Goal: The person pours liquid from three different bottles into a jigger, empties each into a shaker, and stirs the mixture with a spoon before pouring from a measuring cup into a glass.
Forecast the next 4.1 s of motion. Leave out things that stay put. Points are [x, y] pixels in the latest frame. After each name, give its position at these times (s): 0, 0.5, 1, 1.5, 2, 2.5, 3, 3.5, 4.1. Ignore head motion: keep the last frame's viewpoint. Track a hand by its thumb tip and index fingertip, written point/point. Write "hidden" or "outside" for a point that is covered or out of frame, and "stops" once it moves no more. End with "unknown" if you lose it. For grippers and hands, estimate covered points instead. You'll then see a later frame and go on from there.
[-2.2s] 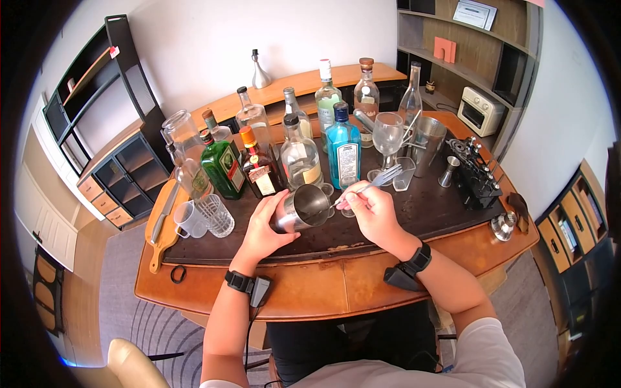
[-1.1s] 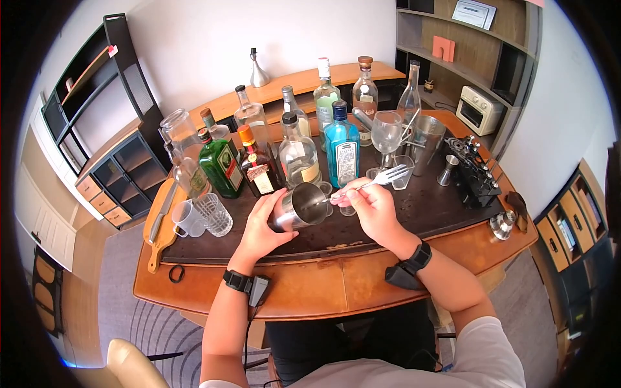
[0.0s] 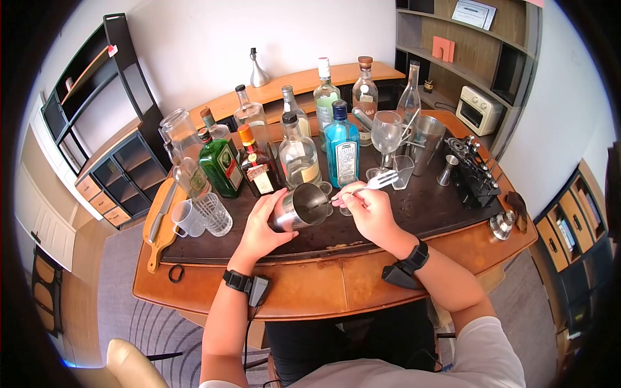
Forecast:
bar spoon with fork end: [347, 195] [346, 196] [346, 198] [348, 195] [354, 188] [359, 183] [359, 182] [357, 186] [346, 196]
right hand: [344, 195]/[338, 198] [342, 199]/[335, 201] [340, 201]/[333, 202] [342, 196]/[335, 200] [348, 189]/[341, 191] [356, 183]/[351, 184] [359, 181]/[353, 184] [357, 184]/[351, 186] [343, 197]/[337, 201]

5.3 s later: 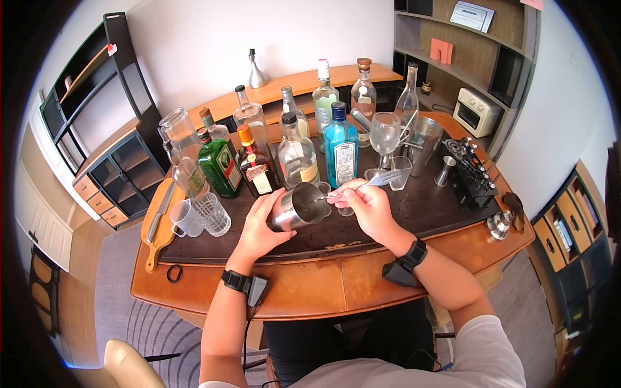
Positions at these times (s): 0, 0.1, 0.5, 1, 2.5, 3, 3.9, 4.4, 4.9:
bar spoon with fork end: [348, 192] [349, 192] [345, 197] [346, 197] [367, 194] [370, 195] [346, 229] [368, 179] [372, 183]
right hand: [345, 191]/[337, 194] [345, 191]/[338, 193] [341, 197]/[334, 199] [340, 199]/[335, 201] [367, 191]/[365, 193] [366, 195]/[367, 196] [343, 230]/[343, 227] [375, 175]/[368, 177] [378, 179]/[373, 182]

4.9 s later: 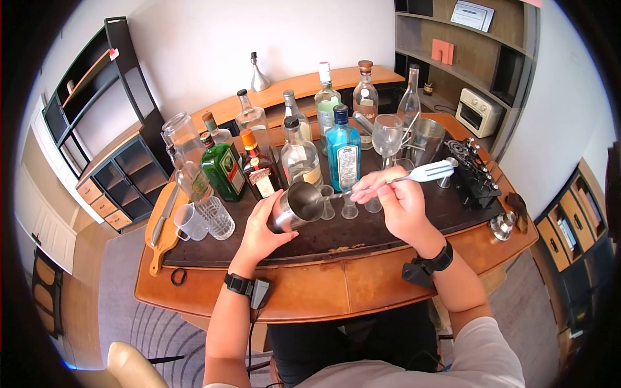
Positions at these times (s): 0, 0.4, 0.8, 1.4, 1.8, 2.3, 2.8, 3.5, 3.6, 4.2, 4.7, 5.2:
steel cocktail shaker tin: [295, 207] [295, 207] [294, 206] [293, 206] [290, 205] [288, 204] [281, 202] [272, 199] [273, 201] [281, 204] [164, 188] [143, 208]
bar spoon with fork end: [374, 186] [377, 175] [377, 178] [366, 219] [414, 165] [478, 109] [445, 120] [448, 126] stops
right hand: [380, 182]/[375, 185] [383, 168]/[376, 169] [380, 174]/[373, 176] [365, 218]/[361, 215] [457, 154]/[450, 155] [491, 98]/[488, 99] [444, 114]/[445, 117] [365, 211]/[370, 182] [320, 245]/[321, 206] [288, 242]/[295, 202] [295, 244]/[295, 229] [298, 243]/[296, 235]

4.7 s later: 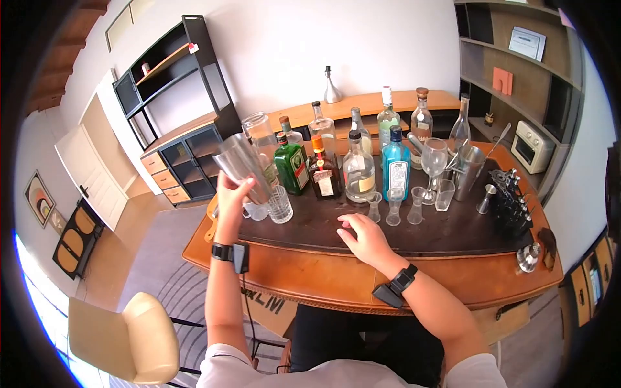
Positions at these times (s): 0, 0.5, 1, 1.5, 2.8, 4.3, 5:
steel cocktail shaker tin: [243, 168] [218, 181] [237, 191] [242, 194] [218, 179] [251, 180] [251, 167]
left hand: [252, 180]/[241, 166] [230, 198]/[208, 175] [242, 210]/[224, 181] [241, 213]/[230, 182] [214, 193]/[212, 164] [244, 186]/[255, 167] [240, 173]/[258, 156]

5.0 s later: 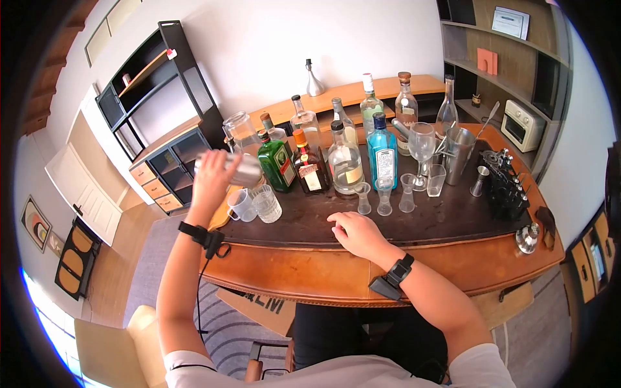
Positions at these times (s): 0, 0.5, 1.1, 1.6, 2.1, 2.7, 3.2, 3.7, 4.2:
steel cocktail shaker tin: [233, 169] [236, 179] [235, 175] [265, 173] [326, 184] stops
textured clear glass tumbler: [266, 204] [266, 204] [266, 204] [266, 204] [266, 204] [262, 203] [262, 202] [234, 203] [201, 196]
left hand: [223, 176]/[240, 157] [228, 184]/[242, 165] [226, 182]/[240, 162] [284, 193]/[261, 174] [340, 201]/[311, 180] [273, 211]/[248, 204] [277, 202]/[251, 201] [246, 204]/[227, 192] [213, 200]/[192, 188]

